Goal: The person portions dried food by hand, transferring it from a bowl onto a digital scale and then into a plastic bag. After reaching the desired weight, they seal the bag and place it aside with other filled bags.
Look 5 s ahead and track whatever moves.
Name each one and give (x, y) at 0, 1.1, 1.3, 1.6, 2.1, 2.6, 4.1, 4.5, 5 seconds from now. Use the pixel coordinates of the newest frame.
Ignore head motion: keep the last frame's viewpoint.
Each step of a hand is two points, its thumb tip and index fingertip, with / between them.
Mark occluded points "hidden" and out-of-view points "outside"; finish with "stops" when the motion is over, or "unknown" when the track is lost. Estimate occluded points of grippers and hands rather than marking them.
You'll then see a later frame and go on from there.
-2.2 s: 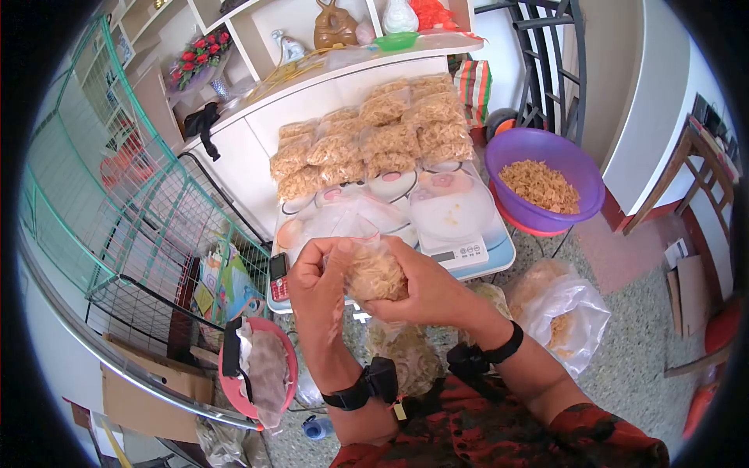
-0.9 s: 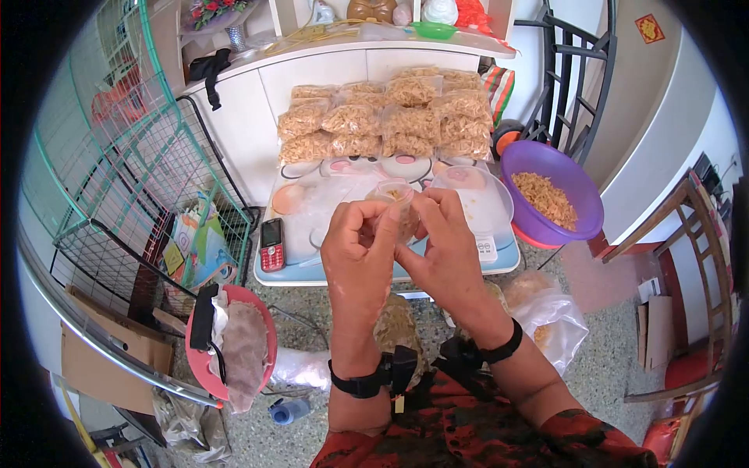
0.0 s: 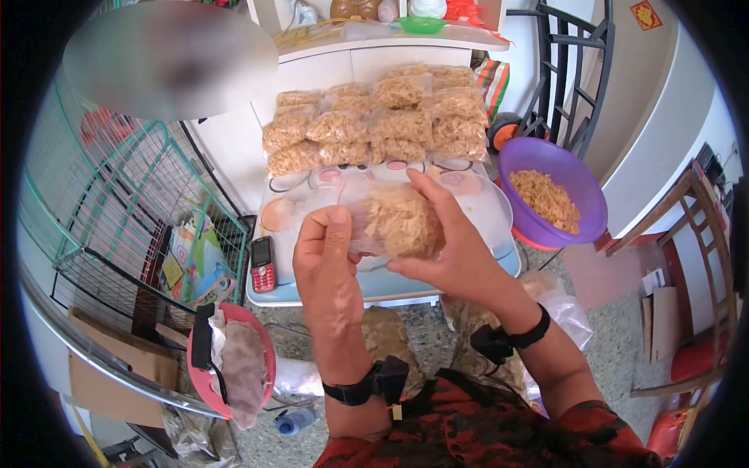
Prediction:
clear zip bag of dried food: (392, 222) (402, 83) (396, 92) (390, 104) (392, 107) (391, 107) (388, 107) (397, 107) (397, 107)
left hand: (338, 210)/(348, 209) (358, 190)/(361, 190) (355, 189)/(357, 188) (359, 188)/(361, 186) (360, 189)/(362, 188) (361, 190)/(362, 187) (361, 188)/(362, 188) (360, 191)/(361, 189) (375, 194)/(374, 194)
right hand: (397, 263)/(413, 178) (405, 94)/(405, 72) (402, 102)/(396, 74) (398, 112)/(390, 86) (397, 120)/(392, 91) (413, 120)/(397, 89) (401, 119)/(384, 108) (436, 111)/(419, 90) (531, 261)/(528, 255)

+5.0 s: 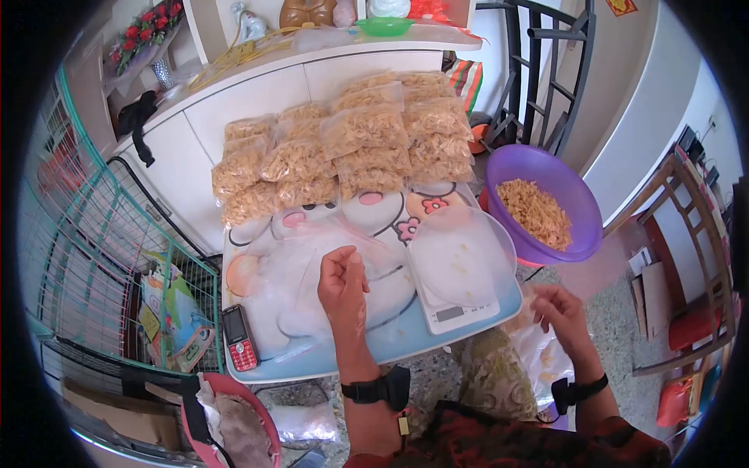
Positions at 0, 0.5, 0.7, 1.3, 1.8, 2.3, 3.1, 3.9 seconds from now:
left hand: (354, 254)/(353, 251) (394, 294)/(393, 296) (398, 296)/(398, 299) stops
right hand: (540, 302)/(536, 294) (498, 370)/(499, 368) (491, 374)/(494, 371) (483, 391)/(487, 385) (469, 394)/(473, 388) (471, 388)/(473, 382) (482, 383)/(486, 378) (485, 383)/(489, 378)

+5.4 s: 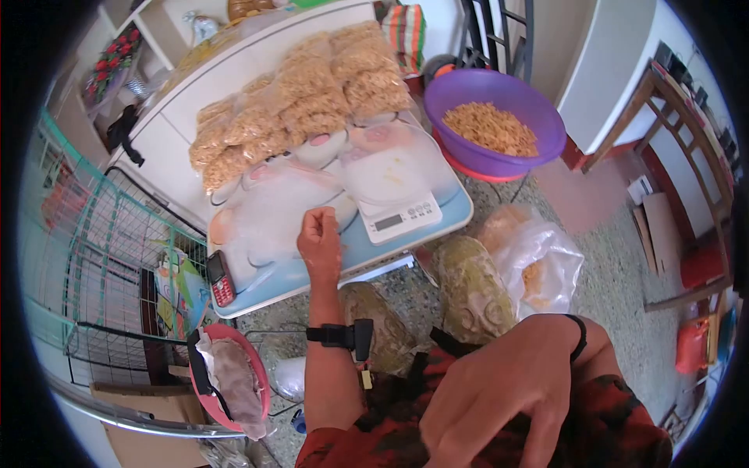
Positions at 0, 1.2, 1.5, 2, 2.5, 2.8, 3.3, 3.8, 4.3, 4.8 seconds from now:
pile of empty clear plastic bags: (276, 211) (276, 211) (276, 211) (276, 211) (276, 211) (276, 211) (276, 211) (285, 217) (292, 220) (298, 221)
left hand: (329, 210)/(332, 213) (330, 210)/(330, 211) (331, 209)/(333, 211) (333, 208)/(332, 212) (332, 210)/(334, 212) (331, 210)/(332, 211) (315, 198)/(294, 178) (312, 207)/(287, 190) (264, 207)/(237, 200) (266, 213)/(246, 208)
right hand: outside (606, 405)/(576, 421) (513, 295)/(497, 287) (461, 250)/(459, 248) (450, 243)/(450, 237) (451, 240)/(451, 236) (451, 239)/(449, 234) stops

